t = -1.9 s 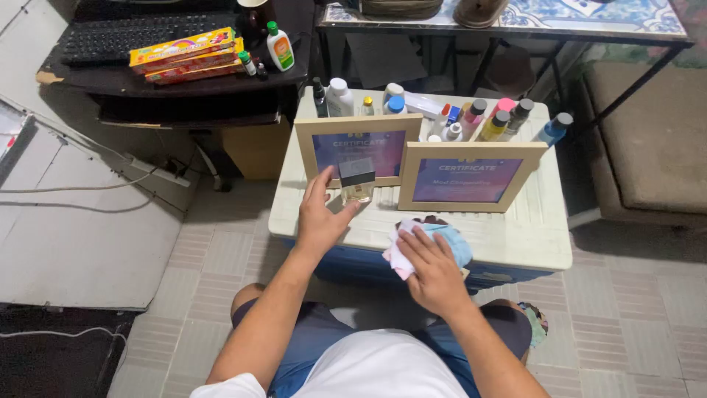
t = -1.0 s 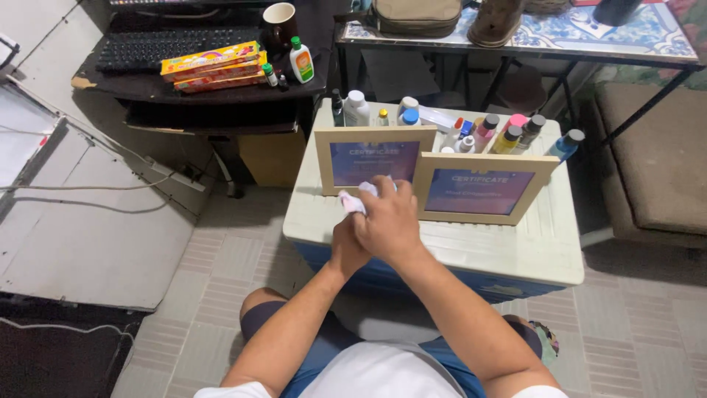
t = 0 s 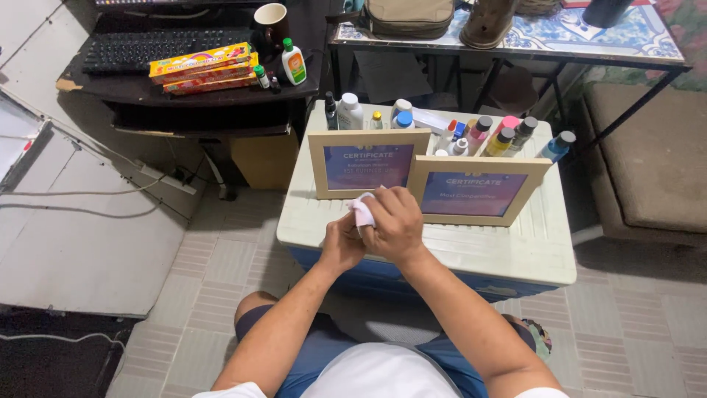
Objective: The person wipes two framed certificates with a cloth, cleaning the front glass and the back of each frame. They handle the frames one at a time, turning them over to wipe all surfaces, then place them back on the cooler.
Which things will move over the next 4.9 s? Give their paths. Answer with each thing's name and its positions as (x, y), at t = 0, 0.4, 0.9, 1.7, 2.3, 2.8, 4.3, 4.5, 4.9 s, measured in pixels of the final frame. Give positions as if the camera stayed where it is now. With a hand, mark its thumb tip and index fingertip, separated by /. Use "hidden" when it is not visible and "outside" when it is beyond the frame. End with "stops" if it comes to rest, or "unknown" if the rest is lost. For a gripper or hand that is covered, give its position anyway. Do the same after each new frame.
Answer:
glass perfume bottle with black cap: (358, 230) (358, 222) (377, 213) (410, 242) (409, 243) (392, 217) (379, 211) (386, 217) (390, 209)
multicolored cleaning cloth: (365, 210) (373, 202) (398, 252) (404, 284) (420, 286) (402, 284) (395, 266) (402, 263) (408, 252)
left hand: (358, 215)/(369, 210) (374, 230)/(371, 225) (398, 236)/(383, 217) (408, 265)/(406, 236) (440, 259)/(400, 204) (410, 231)/(402, 205) (388, 225)/(396, 218) (400, 252)/(402, 235) (420, 231)/(410, 214)
right hand: (359, 213)/(360, 199) (372, 213)/(367, 195) (420, 220)/(401, 197) (434, 227)/(410, 229) (450, 219)/(425, 206) (433, 246)/(415, 186) (385, 293)/(399, 225) (393, 293)/(403, 220) (391, 268)/(414, 206)

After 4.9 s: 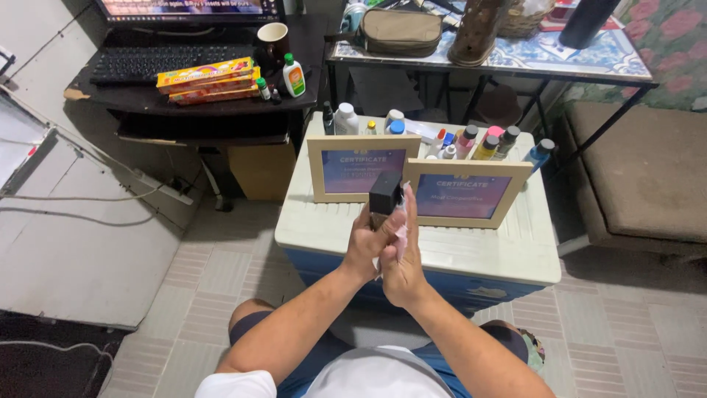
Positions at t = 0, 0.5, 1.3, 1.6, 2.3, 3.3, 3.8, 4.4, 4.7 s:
glass perfume bottle with black cap: (383, 201) (391, 207) (411, 227) (413, 216) (391, 204) (425, 240) (327, 205) (222, 70) outside
multicolored cleaning cloth: (399, 234) (412, 231) (410, 268) (420, 250) (415, 242) (421, 285) (403, 247) (401, 244) (399, 237)
left hand: (410, 221)/(402, 206) (404, 213)/(390, 232) (400, 206)/(407, 191) (418, 228)/(395, 185) (411, 215)/(367, 176) (442, 273)/(418, 199) (353, 220)/(318, 180) (249, 70)/(200, 45) outside
right hand: (383, 248)/(404, 193) (427, 217)/(399, 196) (447, 220)/(411, 202) (448, 204)/(406, 210) (429, 225)/(408, 220) (420, 216)/(411, 222) (396, 229)/(393, 231) (398, 231)/(392, 230) (394, 228)/(392, 221)

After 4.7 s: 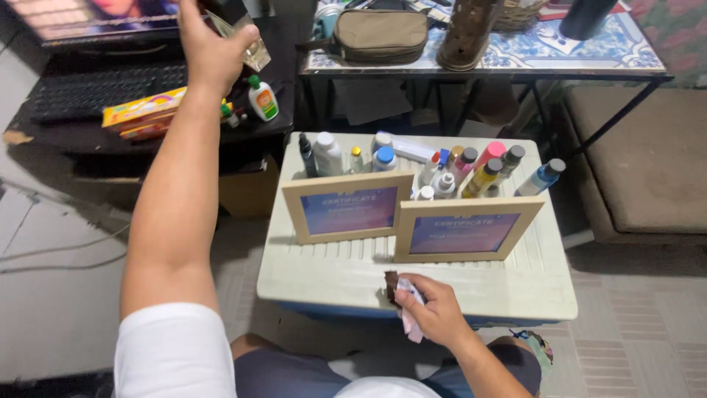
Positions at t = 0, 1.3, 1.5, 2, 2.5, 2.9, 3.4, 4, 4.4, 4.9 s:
glass perfume bottle with black cap: (239, 35) (278, 60) stops
multicolored cleaning cloth: (404, 303) (411, 277) (413, 282) (415, 298) (417, 306) (462, 337) (470, 357) (565, 278) (543, 279) (591, 280)
wood-framed certificate: (349, 208) (349, 208) (349, 208) (349, 208) (349, 208) (349, 208) (339, 216) (291, 263) (326, 243) (353, 234)
wood-framed certificate: (464, 231) (464, 231) (464, 231) (464, 231) (464, 231) (464, 231) (464, 231) (464, 231) (479, 238) (525, 237)
left hand: (248, 32)/outside (275, 48)/(264, 19) (275, 40)/(264, 3) (254, 46)/(255, 25) (276, 184)/(275, 173) (303, 235)/(286, 213) (303, 232)/(297, 219) (253, 278)/(239, 267) (293, 252)/(279, 236) (310, 242)/(308, 229)
right hand: (398, 295)/(395, 281) (405, 276)/(402, 267) (404, 276)/(403, 267) (406, 289)/(405, 279) (411, 298)/(406, 288) (484, 307)/(448, 301) (493, 330)/(460, 309) (536, 263)/(556, 257) (526, 271)/(539, 264) (583, 273)/(587, 265)

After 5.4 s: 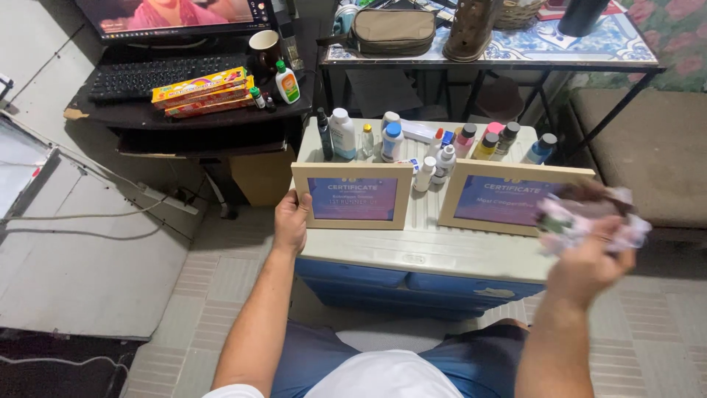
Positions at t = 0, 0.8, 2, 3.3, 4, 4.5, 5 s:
multicolored cleaning cloth: (588, 219) (317, 177) (310, 174) (310, 170) (381, 172) (345, 140) (282, 181)
wood-framed certificate: (352, 197) (365, 199) (359, 192) (361, 196) (337, 198) (353, 191) (356, 201)
left hand: (307, 198)/(313, 191) (308, 194)/(308, 198) (305, 196)/(304, 195) (305, 199)/(303, 195) (285, 198)/(287, 194) (321, 203)/(326, 197) (299, 197)/(304, 189)
right hand: (614, 224)/(616, 219) (301, 196)/(293, 159) (297, 189)/(284, 155) (297, 182)/(283, 152) (361, 179)/(352, 145) (355, 146)/(338, 112) (294, 168)/(275, 156)

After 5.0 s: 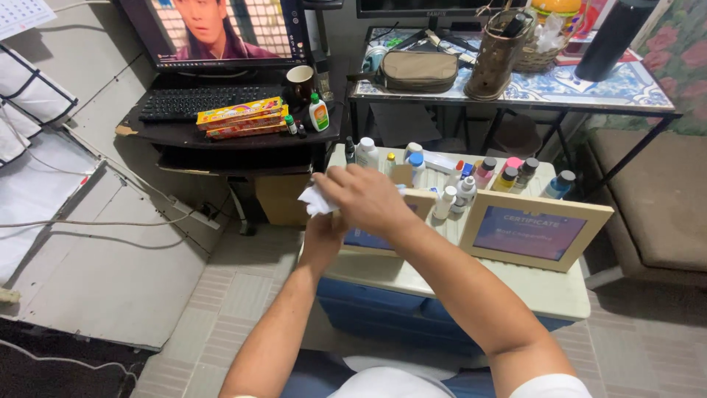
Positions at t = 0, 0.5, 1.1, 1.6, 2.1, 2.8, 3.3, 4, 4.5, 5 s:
multicolored cleaning cloth: (323, 199) (338, 197) (338, 202) (407, 199) (472, 211) (346, 192) (367, 217) (389, 243) (398, 259) (396, 253)
wood-framed certificate: (381, 224) (385, 226) (386, 227) (376, 224) (376, 223) (336, 217) (340, 211) (341, 225) (344, 241) (351, 252)
left hand: (329, 216)/(334, 209) (348, 210)/(350, 215) (343, 218)/(345, 227) (346, 207)/(347, 202) (350, 203)/(349, 200) (295, 212)/(301, 208) (292, 214)/(298, 210) (310, 203)/(313, 192) (315, 198)/(312, 204) (315, 232)/(297, 200)
right hand: (335, 188)/(318, 176) (359, 206)/(336, 173) (354, 211)/(335, 179) (390, 209)/(377, 175) (399, 193)/(399, 174) (343, 210)/(343, 168) (383, 224)/(387, 198) (383, 236)/(380, 212) (406, 269)/(394, 240) (404, 250)/(397, 218)

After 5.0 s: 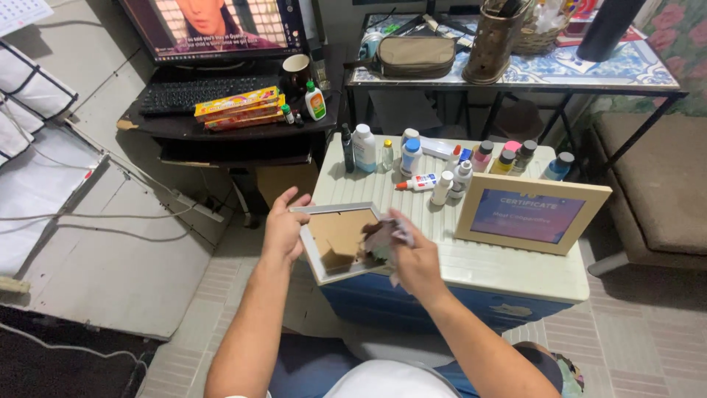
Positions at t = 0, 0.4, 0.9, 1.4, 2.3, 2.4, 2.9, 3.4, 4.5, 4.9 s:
multicolored cleaning cloth: (387, 240) (394, 233) (381, 253) (334, 240) (326, 250) (329, 241) (336, 257) (359, 192) (370, 173) (349, 185)
wood-framed certificate: (345, 241) (345, 241) (344, 238) (354, 233) (353, 216) (354, 215) (353, 215) (340, 225) (323, 226) (341, 241)
left hand: (308, 221)/(290, 190) (301, 220)/(296, 202) (304, 216)/(299, 203) (306, 214)/(301, 203) (307, 215)/(307, 206) (306, 216)/(306, 206) (307, 215)/(307, 206) (313, 212)/(308, 195) (281, 224)/(275, 206) (315, 234)/(316, 225)
right hand: (394, 236)/(387, 205) (397, 234)/(394, 212) (371, 278)/(356, 249) (323, 250)/(308, 253) (342, 252)/(325, 236) (347, 243)/(330, 228) (337, 273)/(317, 259) (356, 207)/(354, 179) (371, 158)/(369, 157) (333, 166)/(349, 175)

